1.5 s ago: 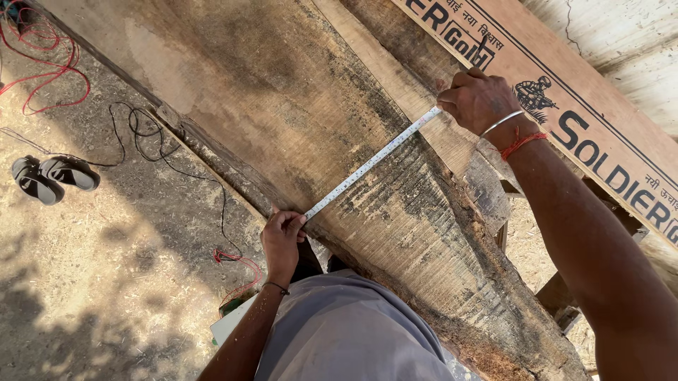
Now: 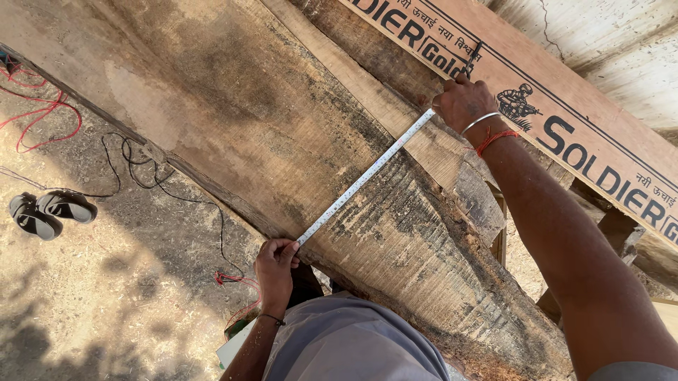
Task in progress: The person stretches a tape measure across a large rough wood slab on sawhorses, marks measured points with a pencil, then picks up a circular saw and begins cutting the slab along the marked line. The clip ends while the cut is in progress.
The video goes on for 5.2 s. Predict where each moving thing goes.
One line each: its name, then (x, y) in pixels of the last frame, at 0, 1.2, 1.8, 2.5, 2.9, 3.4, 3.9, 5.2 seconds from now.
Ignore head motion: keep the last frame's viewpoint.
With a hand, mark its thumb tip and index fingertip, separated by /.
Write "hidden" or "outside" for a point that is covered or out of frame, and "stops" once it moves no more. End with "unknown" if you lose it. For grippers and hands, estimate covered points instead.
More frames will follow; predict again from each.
blue tape measure with white blade: (367, 176) (364, 172) (365, 167) (361, 232) (356, 294) (352, 288) (361, 279) (359, 287)
pale thin wood plank: (376, 101) (376, 101) (376, 101) (376, 101) (376, 101) (362, 98) (357, 82) (349, 77)
left hand: (297, 243)/(294, 246) (295, 241)/(293, 246) (296, 243)/(294, 248) (293, 251)/(291, 252) (342, 272)/(340, 272) (336, 273)/(330, 276) (342, 265)/(339, 269) (341, 272)/(338, 277)
right hand: (436, 108)/(441, 108) (437, 102)/(440, 102) (433, 94)/(443, 90) (422, 214)/(437, 208) (389, 219)/(388, 216) (439, 181)/(449, 175) (423, 160)/(431, 159) (418, 160)/(425, 155)

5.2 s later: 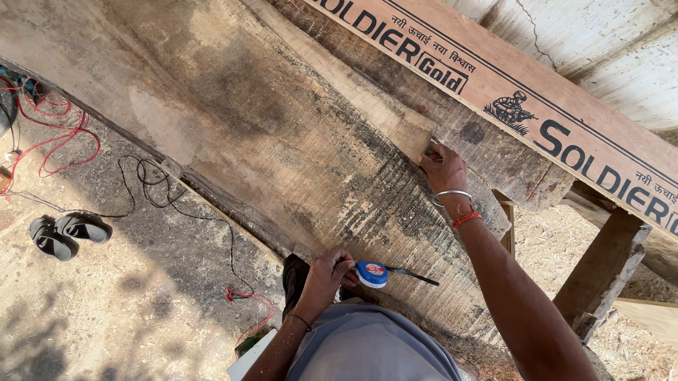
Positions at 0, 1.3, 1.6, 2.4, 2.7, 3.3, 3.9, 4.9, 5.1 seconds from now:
blue tape measure with white blade: (372, 274) (357, 208) (360, 186) (361, 161) (362, 160) (366, 156) (365, 156) (359, 158) (357, 157)
pale thin wood plank: (355, 89) (347, 77) stops
left hand: (354, 260)/(352, 266) (283, 261)/(284, 265) (299, 245)/(300, 249) (300, 228)/(301, 235) (303, 226)/(303, 233) (303, 224)/(302, 231) (304, 222)/(303, 229) (297, 225)/(296, 229) (292, 226)/(292, 230)
right hand: (422, 157)/(427, 153) (425, 162)/(429, 149) (419, 129)/(422, 123) (418, 97)/(419, 90) (420, 100)/(422, 92) (422, 91)/(425, 82) (423, 93)/(427, 86) (416, 94)/(418, 89) (412, 96)/(412, 90)

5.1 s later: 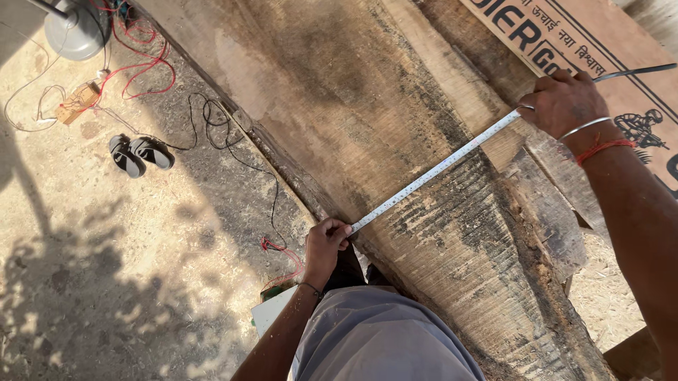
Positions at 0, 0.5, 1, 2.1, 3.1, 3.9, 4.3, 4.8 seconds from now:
blue tape measure with white blade: (435, 170) (431, 172) (425, 174) (430, 177) (420, 197) (427, 191) (429, 194) (440, 200)
left hand: (349, 227)/(347, 230) (344, 229)/(342, 234) (339, 230)/(337, 233) (347, 233)/(345, 236) (338, 251)/(335, 255) (345, 243)/(346, 248) (348, 245)/(347, 250) (356, 254)/(354, 257)
right hand: (520, 114)/(522, 106) (515, 118)/(520, 109) (512, 122)/(516, 112) (524, 116)/(524, 111) (528, 132)/(522, 126) (527, 122)/(534, 128) (530, 127)/(536, 131) (539, 134)/(544, 136)

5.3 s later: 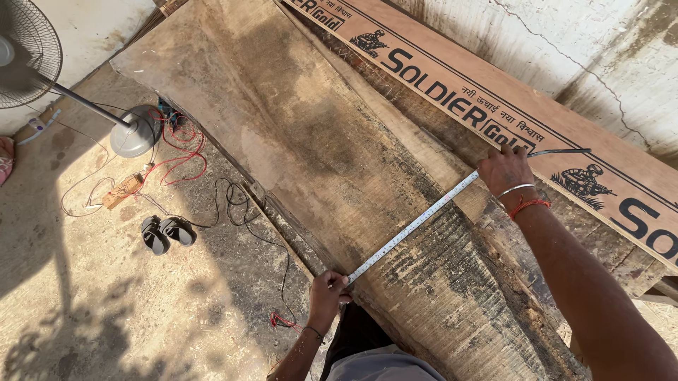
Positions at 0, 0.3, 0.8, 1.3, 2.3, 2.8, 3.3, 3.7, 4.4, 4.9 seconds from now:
blue tape measure with white blade: (413, 225) (412, 224) (404, 223) (398, 225) (398, 224) (396, 224) stops
left hand: (346, 277)/(346, 282) (345, 277)/(345, 281) (336, 275)/(335, 280) (333, 276)/(332, 281) stops
right hand: (489, 173)/(489, 173) (486, 173)/(486, 172) (469, 173)/(471, 169) (463, 174)/(465, 168) (465, 171)/(466, 169) (471, 173)/(468, 169) (465, 172)/(464, 168) (460, 171)/(461, 167) (463, 172)/(462, 170) (465, 173)/(467, 172)

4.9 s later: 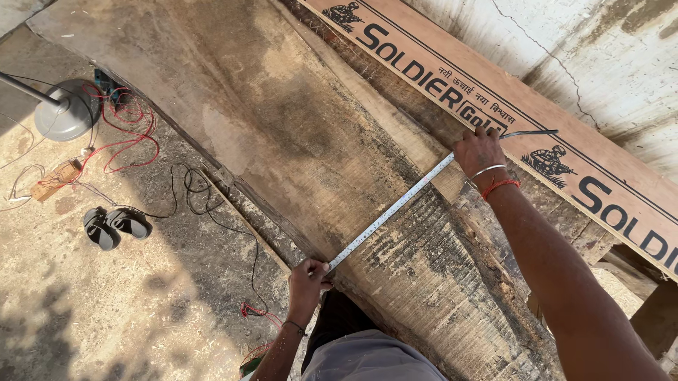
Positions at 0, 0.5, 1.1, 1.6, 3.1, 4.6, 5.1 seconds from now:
blue tape measure with white blade: (391, 211) (393, 209) (393, 210) (395, 208) (393, 206) (303, 129) (301, 128)
left hand: (327, 265)/(326, 269) (329, 263)/(328, 269) (330, 263)/(330, 269) (330, 261)/(329, 267) (327, 260)/(326, 266) (242, 179)/(239, 185) (242, 174)/(239, 182)
right hand: (463, 155)/(464, 154) (463, 154)/(466, 155) (456, 157)/(464, 150) (456, 150)/(467, 145) (449, 149)/(457, 143) (363, 76)/(371, 73) (360, 77)/(371, 75)

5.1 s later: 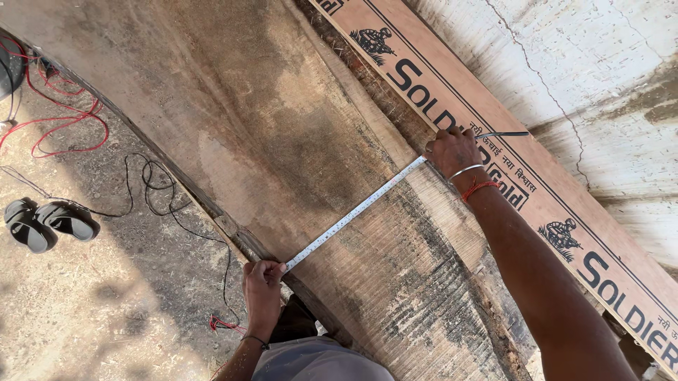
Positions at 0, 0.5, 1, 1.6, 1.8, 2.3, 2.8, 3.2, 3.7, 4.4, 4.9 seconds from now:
blue tape measure with white blade: (355, 212) (360, 211) (362, 213) (325, 183) (288, 168) (271, 180) (272, 185) (273, 181) (267, 187) (279, 276) (284, 327)
left hand: (284, 265)/(278, 271) (289, 264)/(282, 269) (290, 268)/(285, 273) (233, 241)/(229, 246) (197, 219)/(191, 227) (184, 237)/(179, 239) (177, 246)/(174, 250) (180, 243)/(176, 247) (181, 244)/(177, 247) (202, 261)/(197, 261) (231, 322)/(230, 324)
right hand: (424, 158)/(433, 155) (427, 158)/(433, 154) (430, 159)/(437, 156) (404, 131)/(412, 127) (373, 119)/(377, 111) (352, 125)/(358, 119) (362, 126)/(364, 122) (360, 122)/(365, 118) (360, 131)/(365, 128) (353, 292)/(361, 285) (327, 332)/(336, 320)

